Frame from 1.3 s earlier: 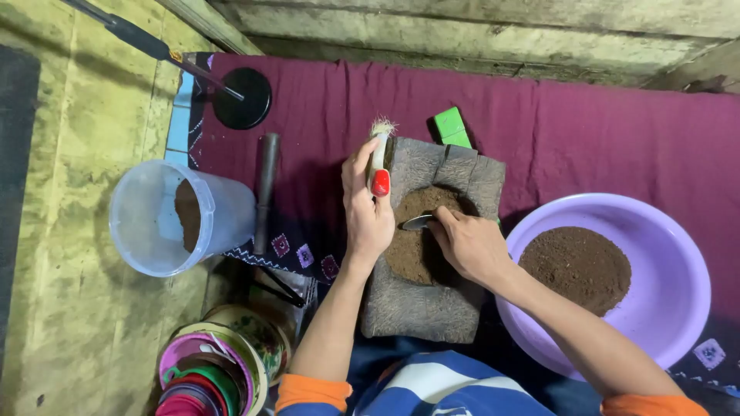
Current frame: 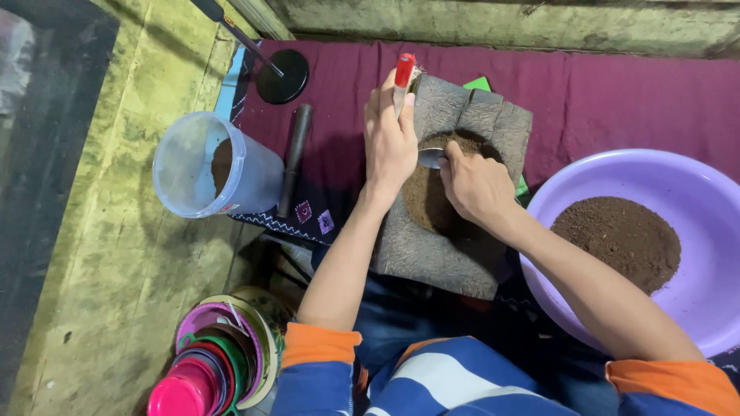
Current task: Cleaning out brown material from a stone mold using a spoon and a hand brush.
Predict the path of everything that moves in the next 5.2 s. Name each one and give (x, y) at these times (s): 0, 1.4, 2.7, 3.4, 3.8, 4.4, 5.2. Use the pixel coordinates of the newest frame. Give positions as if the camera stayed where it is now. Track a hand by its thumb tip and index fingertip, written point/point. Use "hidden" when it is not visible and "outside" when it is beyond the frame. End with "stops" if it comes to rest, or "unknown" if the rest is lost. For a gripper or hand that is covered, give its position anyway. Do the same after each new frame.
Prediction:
hand brush with red-tipped handle: (401, 90) (449, 51) (390, 133) (392, 134) (400, 139) stops
metal spoon: (435, 158) (432, 172) (441, 178) (440, 188) (438, 146) (438, 204) (434, 197)
grey stone mold: (453, 187) (460, 184) (457, 184) (452, 183) (446, 178) (454, 174) (456, 173)
left hand: (411, 100)/(400, 72) (462, 56)/(454, 38) (415, 131)/(398, 102) (421, 132)/(395, 101) (423, 134)/(400, 103) (428, 131)/(404, 99) (429, 129)/(402, 97)
right hand: (446, 159)/(457, 158) (450, 176)/(460, 177) (464, 183)/(469, 176) (459, 193)/(468, 188) (446, 160)/(459, 158) (463, 199)/(467, 197) (462, 192)/(463, 187)

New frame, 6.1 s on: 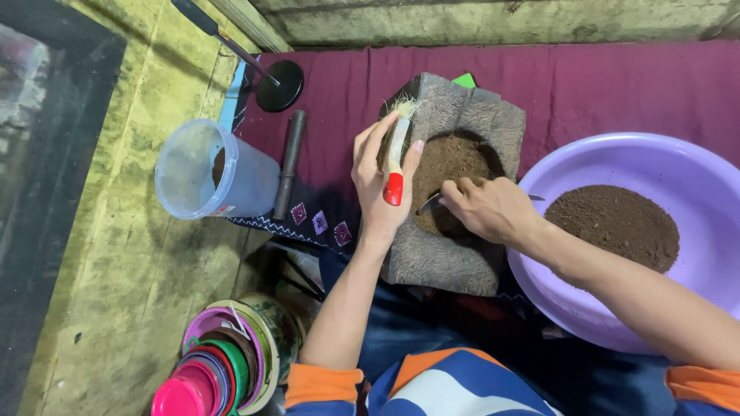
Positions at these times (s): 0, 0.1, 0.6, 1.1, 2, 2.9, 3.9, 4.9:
hand brush with red-tipped handle: (397, 150) (397, 150) (405, 146) (406, 148) (404, 148) (409, 147) (414, 127) (411, 125)
metal spoon: (431, 202) (438, 209) (438, 149) (451, 178) (439, 199) (442, 194) (444, 166) (442, 182)
right hand: (453, 200)/(461, 190) (462, 205)/(467, 194) (447, 158)/(463, 157) (464, 178)/(477, 173) (455, 192)/(464, 186) (463, 193)/(474, 182) (459, 170)/(472, 167) (459, 186)/(471, 179)

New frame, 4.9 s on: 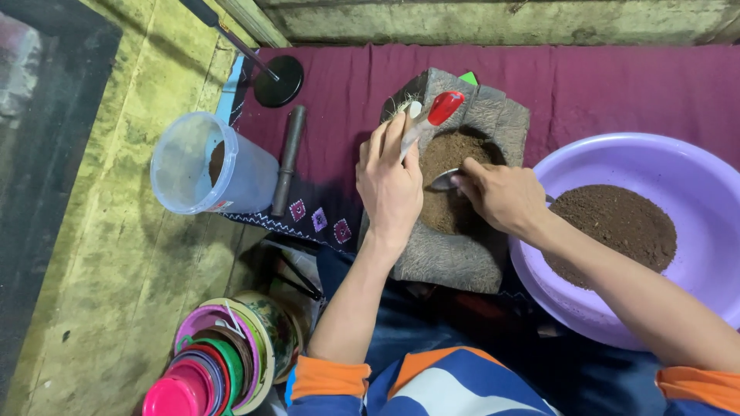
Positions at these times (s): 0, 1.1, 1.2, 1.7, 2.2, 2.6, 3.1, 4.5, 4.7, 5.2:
metal spoon: (445, 180) (452, 174) (441, 166) (450, 217) (442, 157) (442, 189) (449, 153) (468, 174) (462, 138) (459, 191)
right hand: (462, 185)/(474, 177) (467, 175)/(481, 171) (456, 170)/(468, 166) (472, 210)/(476, 204) (457, 162)/(470, 156) (459, 188)/(470, 181) (464, 159)/(477, 151) (491, 175)/(497, 166) (482, 144)/(494, 138) (483, 187)/(486, 183)

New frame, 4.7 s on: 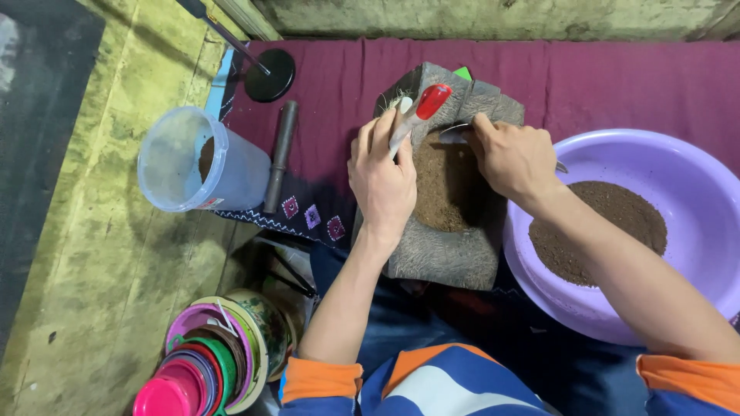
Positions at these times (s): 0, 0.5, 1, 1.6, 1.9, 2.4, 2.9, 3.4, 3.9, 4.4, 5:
metal spoon: (456, 134) (453, 188) (441, 146) (466, 189) (456, 135) (464, 187) (447, 138) (437, 196) (434, 148) (465, 208) (440, 150)
grey stone mold: (449, 178) (446, 179) (449, 184) (450, 181) (450, 182) (452, 180) (451, 180) (454, 177) (453, 177) (462, 180) (471, 183)
right hand: (475, 140)/(487, 134) (476, 183)/(479, 179) (454, 154)/(470, 150) (494, 185)/(495, 178) (478, 145)/(487, 137) (487, 186)/(493, 183) (458, 146)/(474, 143) (455, 191)/(464, 188) (442, 156)/(460, 154) (484, 200)/(493, 193) (451, 153)/(464, 153)

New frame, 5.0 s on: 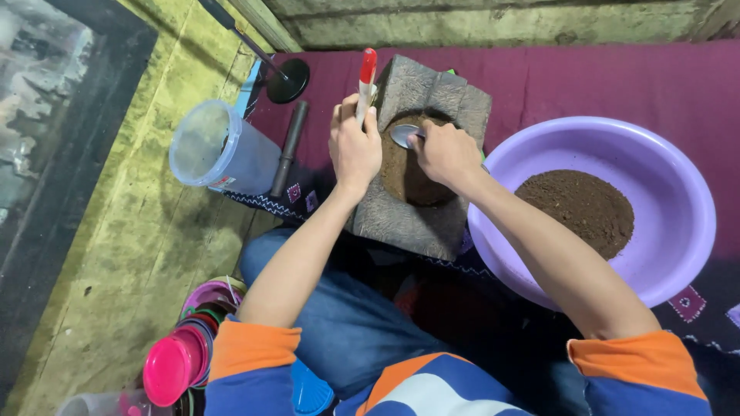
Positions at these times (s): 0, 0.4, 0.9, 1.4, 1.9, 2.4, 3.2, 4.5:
hand brush with red-tipped handle: (365, 95) (361, 94) (361, 99) (362, 101) (360, 105) (356, 103) (361, 118) (363, 119)
metal spoon: (406, 136) (392, 175) (401, 165) (413, 195) (392, 160) (420, 197) (409, 172) (510, 185)
grey stone mold: (421, 159) (418, 158) (417, 160) (416, 157) (410, 153) (399, 148) (393, 144) (388, 142)
left hand: (372, 109)/(364, 101) (369, 111)/(362, 102) (368, 114)/(362, 105) (369, 110)/(363, 102) (366, 109)/(358, 97) (362, 111)/(353, 95) (359, 132)/(358, 91) (369, 122)/(363, 95)
right hand: (414, 138)/(429, 141) (406, 175)/(416, 172) (416, 165)/(425, 158) (430, 184)/(433, 178) (400, 161)/(417, 159) (448, 181)/(440, 176) (423, 165)/(436, 163) (448, 172)/(448, 164)

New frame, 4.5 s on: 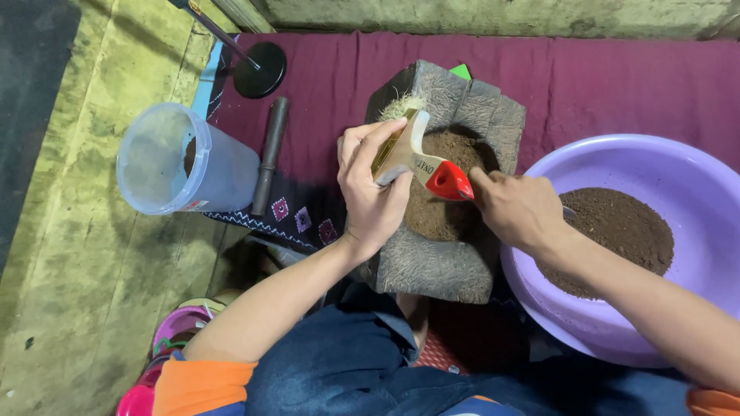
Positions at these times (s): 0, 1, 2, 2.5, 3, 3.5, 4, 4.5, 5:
metal spoon: (567, 213) (458, 139) (452, 204) (462, 214) (460, 217) (451, 225) (506, 215) (605, 225) (456, 183)
left hand: (416, 155)/(411, 121) (403, 170)/(405, 121) (403, 167)/(407, 119) (403, 166)/(405, 120) (408, 166)/(407, 121) (408, 165)/(410, 120) (410, 163)/(409, 120) (410, 164)/(411, 120) (402, 164)/(410, 116)
right hand: (487, 195)/(486, 185) (499, 147)/(492, 132) (487, 194)/(481, 188) (487, 214)/(508, 220) (473, 219)/(496, 218) (470, 230)/(474, 224) (528, 222)/(538, 237) (643, 235)/(649, 224) (491, 180)/(486, 173)

